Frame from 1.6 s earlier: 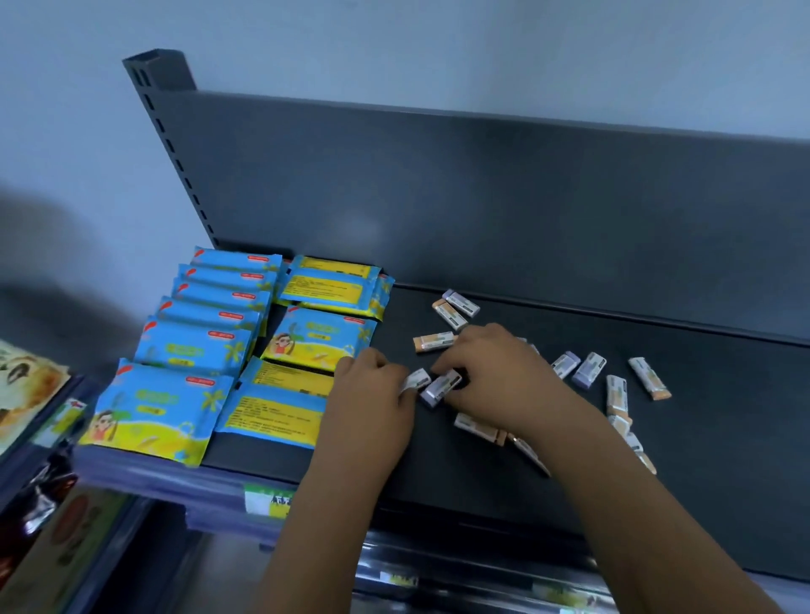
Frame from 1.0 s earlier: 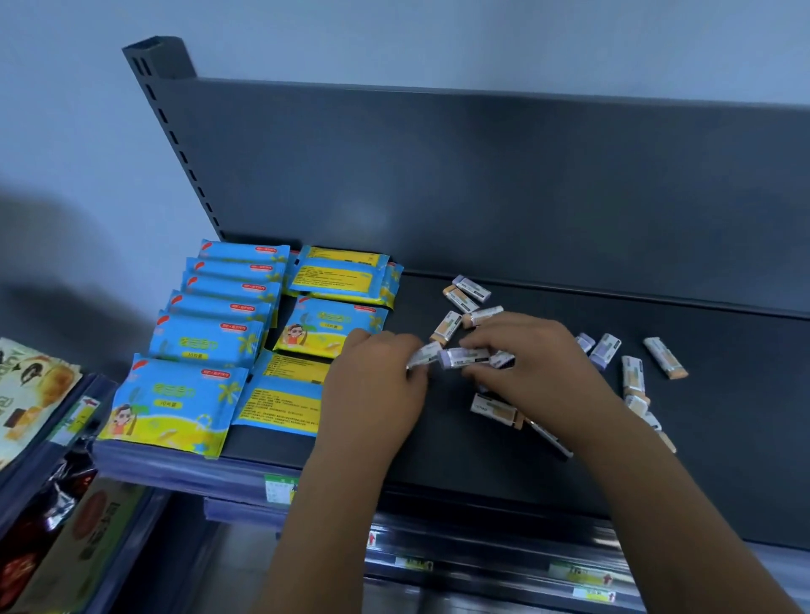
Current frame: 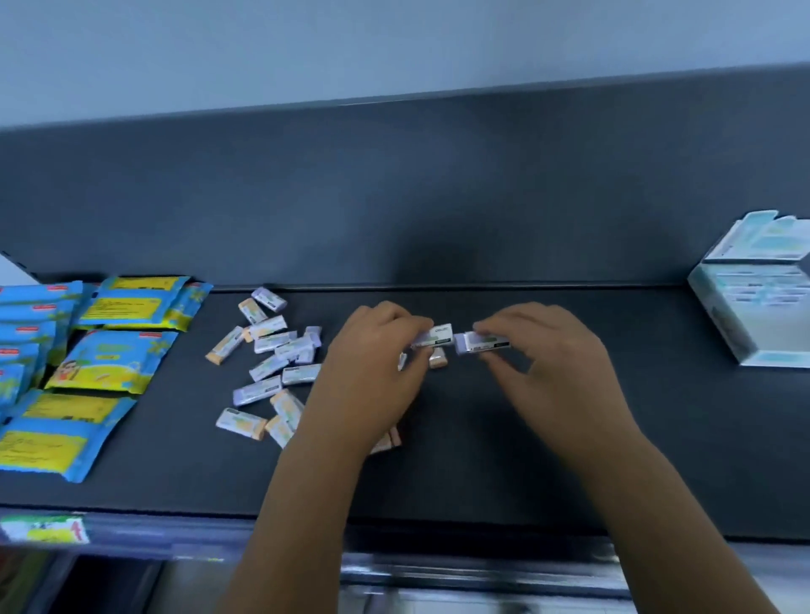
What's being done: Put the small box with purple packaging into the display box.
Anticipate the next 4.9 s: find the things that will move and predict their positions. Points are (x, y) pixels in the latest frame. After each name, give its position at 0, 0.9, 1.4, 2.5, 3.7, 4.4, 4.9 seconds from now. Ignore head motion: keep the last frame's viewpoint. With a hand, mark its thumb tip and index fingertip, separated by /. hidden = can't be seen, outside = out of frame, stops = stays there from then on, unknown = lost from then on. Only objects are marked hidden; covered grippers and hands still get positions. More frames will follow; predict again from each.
small purple and white box: (432, 337) (502, 307) (583, 303) (760, 309) (762, 307) (784, 299) (781, 303)
small purple and white box: (481, 342) (547, 297) (632, 280) outside outside (809, 303) (800, 305)
left hand: (422, 350)/(431, 324) (497, 314)/(505, 297) (580, 312)/(589, 293) (744, 317)/(749, 310) (742, 311)/(750, 314) outside/(804, 311) outside/(779, 321)
right hand: (490, 357)/(482, 332) (552, 309)/(545, 286) (640, 295)/(633, 268) outside outside outside outside/(809, 301)

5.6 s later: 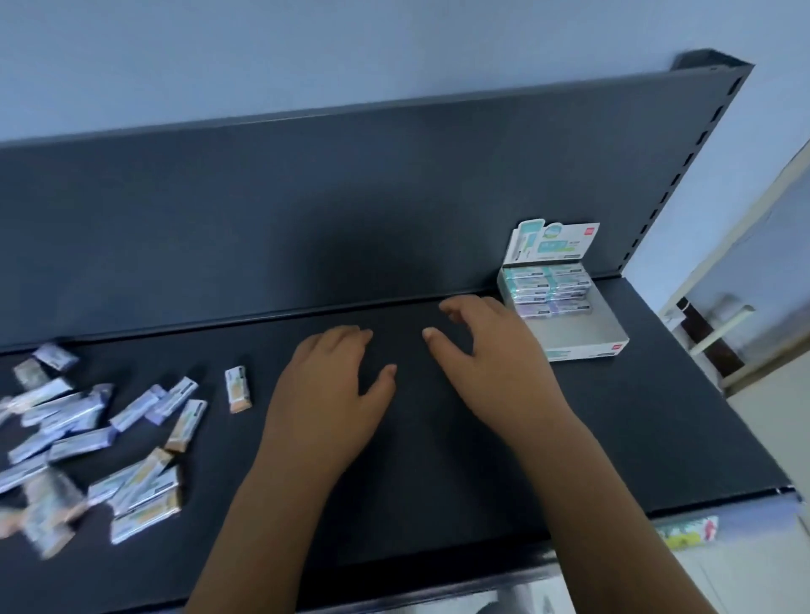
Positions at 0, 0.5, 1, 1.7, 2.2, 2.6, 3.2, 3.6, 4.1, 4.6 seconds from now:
small purple and white box: (20, 473) (20, 473) (20, 473) (15, 473) (11, 473) outside outside outside (87, 444) (293, 417)
small purple and white box: (82, 443) (82, 443) (82, 443) (82, 443) (82, 443) (66, 445) (86, 455) (84, 439) (163, 413) (369, 392)
left hand: (390, 367)/(368, 332) (324, 411)/(307, 376) (279, 417)/(266, 394) outside/(3, 460) outside outside outside outside (48, 466)/(59, 434) (276, 436)/(287, 403)
right hand: (430, 331)/(443, 305) (380, 394)/(400, 352) (324, 405)/(345, 364) (50, 493)/(78, 463) (32, 489)/(45, 471) (49, 501)/(35, 477) (38, 469)/(43, 465) (38, 461)/(22, 459) (141, 443)/(107, 432) (364, 409)/(348, 385)

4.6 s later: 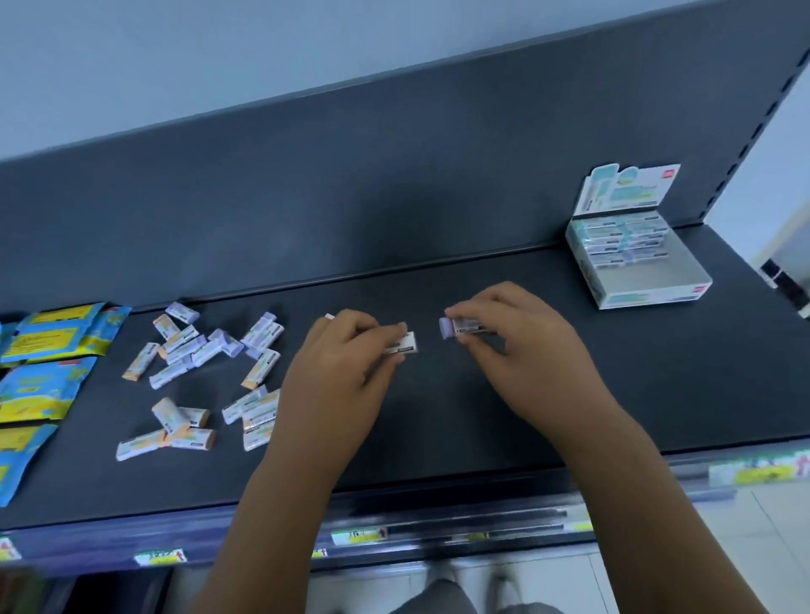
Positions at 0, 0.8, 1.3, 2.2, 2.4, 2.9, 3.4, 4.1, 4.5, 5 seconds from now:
small purple and white box: (399, 344) (552, 279) (656, 242) (643, 260) (639, 264) (636, 262) (632, 260) (631, 262) (628, 262) (621, 267)
small purple and white box: (462, 327) (584, 292) (670, 243) (654, 268) (651, 269) (650, 271) (646, 261) (651, 265) (648, 262) (656, 262)
left hand: (389, 356)/(397, 328) (544, 294)/(551, 271) (637, 262)/(634, 240) (618, 270)/(616, 270) (630, 279)/(627, 268) (615, 271)/(613, 274) (613, 271)/(614, 267) (618, 264)/(613, 270) (622, 263)/(611, 272) (637, 245)/(613, 218)
right hand: (465, 333)/(450, 312) (591, 296)/(580, 276) (689, 243)/(676, 222) (668, 265)/(653, 254) (667, 266)/(654, 258) (671, 265)/(652, 258) (669, 257)/(666, 257) (667, 263)/(655, 252) (657, 260)/(658, 262) (673, 220)/(675, 212)

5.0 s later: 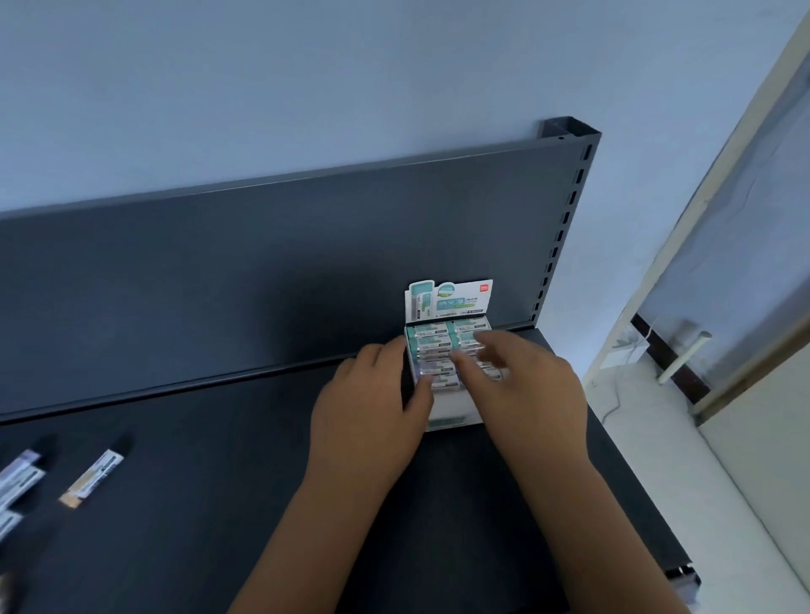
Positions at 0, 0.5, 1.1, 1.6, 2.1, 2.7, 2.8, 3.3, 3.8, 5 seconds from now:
left hand: (426, 377)/(409, 344) (292, 429)/(269, 433) (276, 468)/(251, 471) (284, 481)/(249, 491) (141, 488)/(126, 491) outside outside outside outside outside
right hand: (458, 351)/(471, 336) (296, 420)/(328, 383) (285, 464)/(320, 422) (311, 485)/(340, 447) (155, 496)/(189, 457) outside outside outside outside outside

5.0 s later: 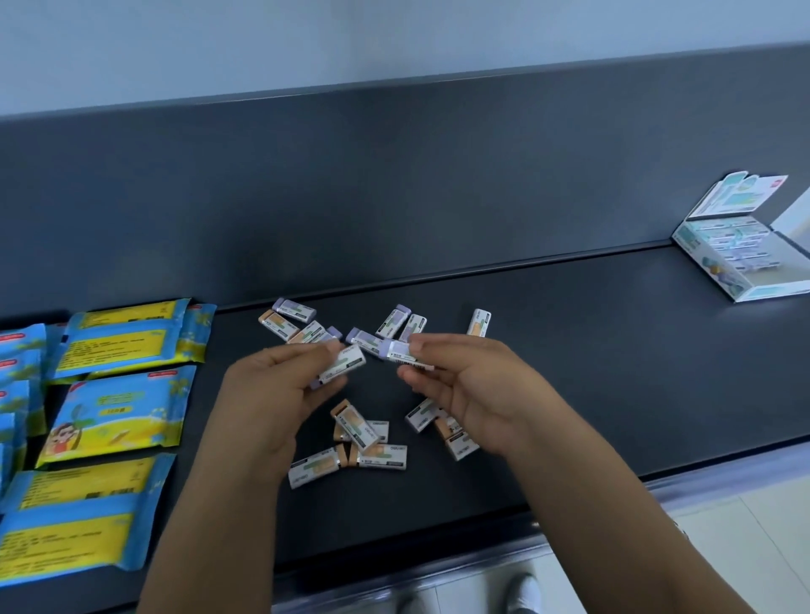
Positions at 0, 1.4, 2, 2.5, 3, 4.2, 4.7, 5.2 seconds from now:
small purple and white box: (339, 365) (643, 333) (763, 278) outside (769, 236) (779, 237) stops
small purple and white box: (408, 353) (666, 310) (763, 257) outside (797, 234) (781, 240) (776, 244) (781, 240)
left hand: (336, 347)/(338, 351) (639, 345)/(636, 322) (749, 298)/(748, 273) (774, 265)/(798, 245) (728, 251)/(735, 234) (728, 253)/(729, 250) (724, 253)/(731, 255) (725, 257)/(731, 246)
right hand: (410, 351)/(405, 347) (653, 320)/(652, 301) (743, 268)/(747, 247) (797, 238)/(793, 217) (782, 242)/(771, 223) (772, 251)/(758, 237) (769, 254)/(762, 244) (764, 248)/(762, 222)

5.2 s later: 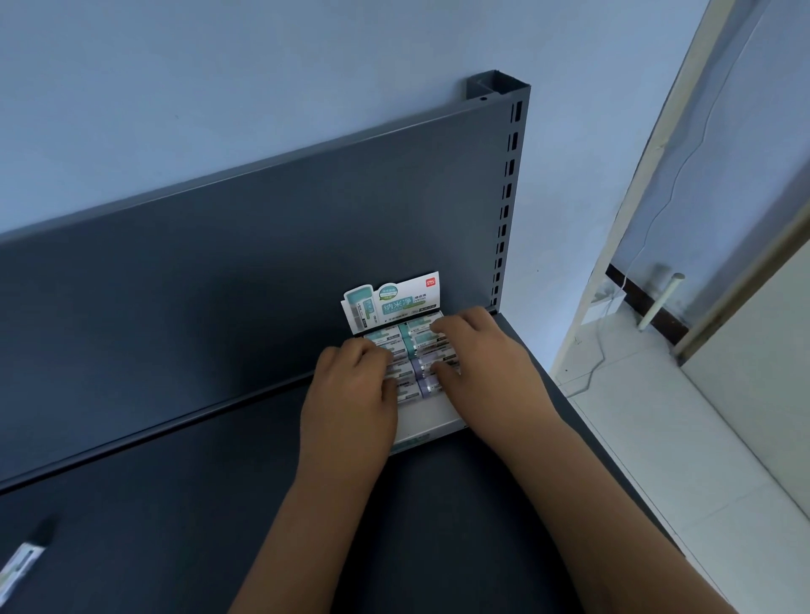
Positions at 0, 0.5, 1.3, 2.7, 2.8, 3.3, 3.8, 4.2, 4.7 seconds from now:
small purple and white box: (400, 372) (397, 378) (345, 418) hidden hidden hidden hidden hidden hidden
small purple and white box: (433, 361) (435, 364) (382, 409) hidden hidden hidden hidden hidden hidden
left hand: (385, 386)/(386, 372) (391, 383)/(388, 366) (164, 612)/(161, 533) outside outside outside outside outside outside
right hand: (439, 361)/(435, 326) (433, 362)/(436, 331) (174, 587)/(224, 505) outside outside outside outside outside outside

